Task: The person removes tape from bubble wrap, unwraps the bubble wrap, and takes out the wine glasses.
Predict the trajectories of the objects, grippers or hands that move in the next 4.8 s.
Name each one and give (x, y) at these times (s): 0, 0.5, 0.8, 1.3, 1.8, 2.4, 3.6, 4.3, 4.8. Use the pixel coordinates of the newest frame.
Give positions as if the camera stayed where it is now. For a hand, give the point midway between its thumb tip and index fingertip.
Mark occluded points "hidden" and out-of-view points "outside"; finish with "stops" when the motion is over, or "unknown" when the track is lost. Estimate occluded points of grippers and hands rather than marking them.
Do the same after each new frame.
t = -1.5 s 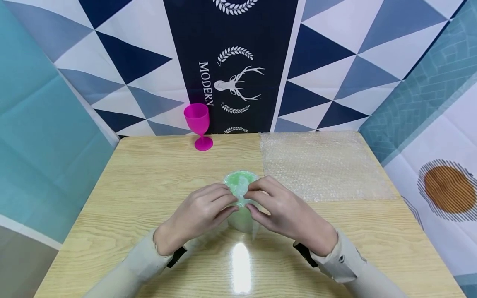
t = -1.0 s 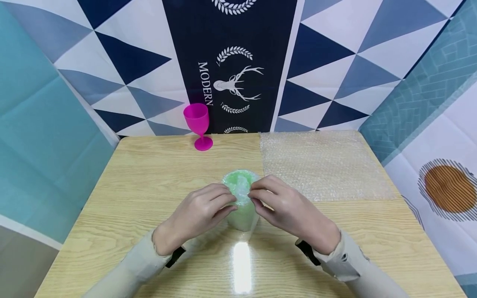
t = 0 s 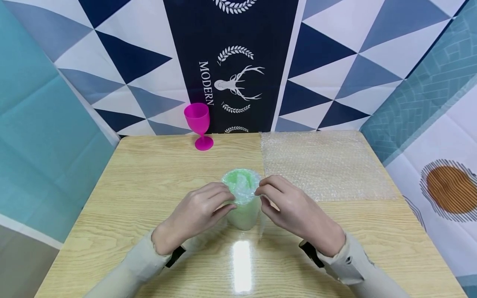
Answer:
right hand: (268, 195) (272, 192) (274, 190) (277, 188) (280, 183) (277, 186) (260, 191) (254, 189) (251, 185)

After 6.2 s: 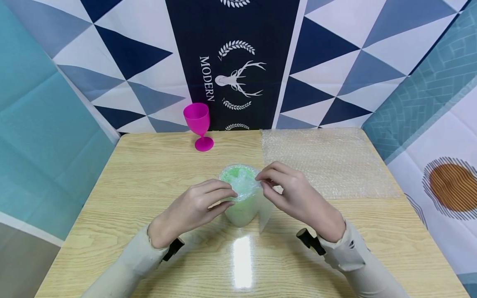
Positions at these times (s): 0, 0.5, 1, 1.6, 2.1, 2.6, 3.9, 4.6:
right hand: (267, 183) (271, 177) (274, 177) (262, 178) (260, 182) (258, 184) (267, 184) (265, 182)

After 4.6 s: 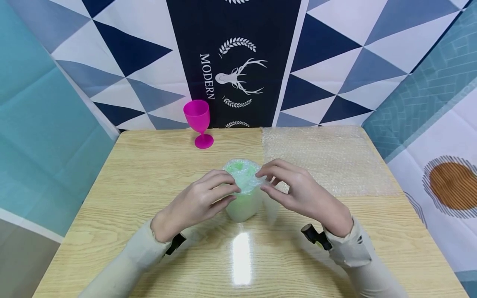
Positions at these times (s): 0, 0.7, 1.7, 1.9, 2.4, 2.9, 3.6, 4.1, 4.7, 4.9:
right hand: (268, 183) (254, 182) (269, 180) (273, 179) (267, 177) (264, 181) (274, 180) (282, 179) (284, 176) (280, 175)

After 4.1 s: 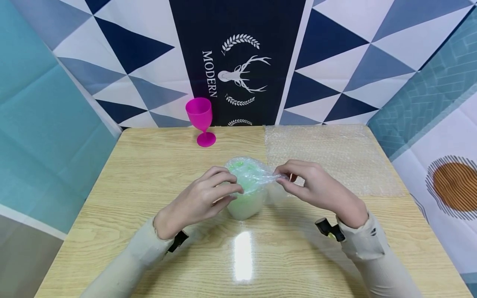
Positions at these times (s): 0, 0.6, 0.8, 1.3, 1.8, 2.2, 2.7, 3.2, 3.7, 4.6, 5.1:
clear bubble wrap sheet: (250, 188) (250, 187) (252, 186) (249, 186) (249, 185) (250, 184) (251, 184) (250, 182) (248, 181) (253, 179) (254, 177)
right hand: (285, 180) (287, 176) (283, 175) (271, 178) (275, 177) (284, 175) (286, 179) (274, 182) (269, 183) (284, 178) (289, 178)

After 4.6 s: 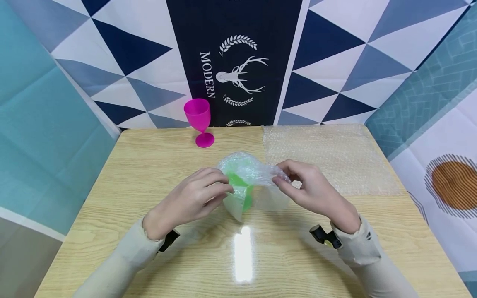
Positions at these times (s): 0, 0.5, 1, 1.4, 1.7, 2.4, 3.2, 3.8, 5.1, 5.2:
clear bubble wrap sheet: (251, 180) (252, 178) (252, 176) (251, 174) (251, 169) (252, 165) (256, 161) (255, 161) (253, 156) (251, 154)
left hand: (238, 193) (238, 194) (249, 194) (244, 193) (239, 192) (238, 192) (216, 174) (226, 173) (190, 142) (186, 139)
right hand: (282, 178) (287, 178) (280, 182) (282, 183) (286, 180) (287, 180) (298, 172) (291, 176) (309, 144) (310, 142)

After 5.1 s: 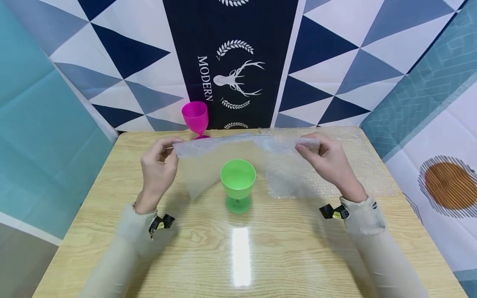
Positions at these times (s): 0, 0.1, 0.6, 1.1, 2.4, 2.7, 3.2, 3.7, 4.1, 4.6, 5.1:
clear bubble wrap sheet: (250, 157) (248, 156) (247, 155) (249, 153) (263, 145) (277, 146) (283, 159) (284, 169) (284, 171) (281, 171) (279, 171)
left hand: (188, 144) (183, 141) (173, 138) (173, 138) (191, 148) (190, 152) (205, 167) (226, 182) (232, 188) (240, 192) (245, 195)
right hand: (305, 145) (306, 144) (314, 139) (316, 135) (326, 151) (334, 156) (335, 164) (336, 176) (335, 179) (343, 170) (317, 172)

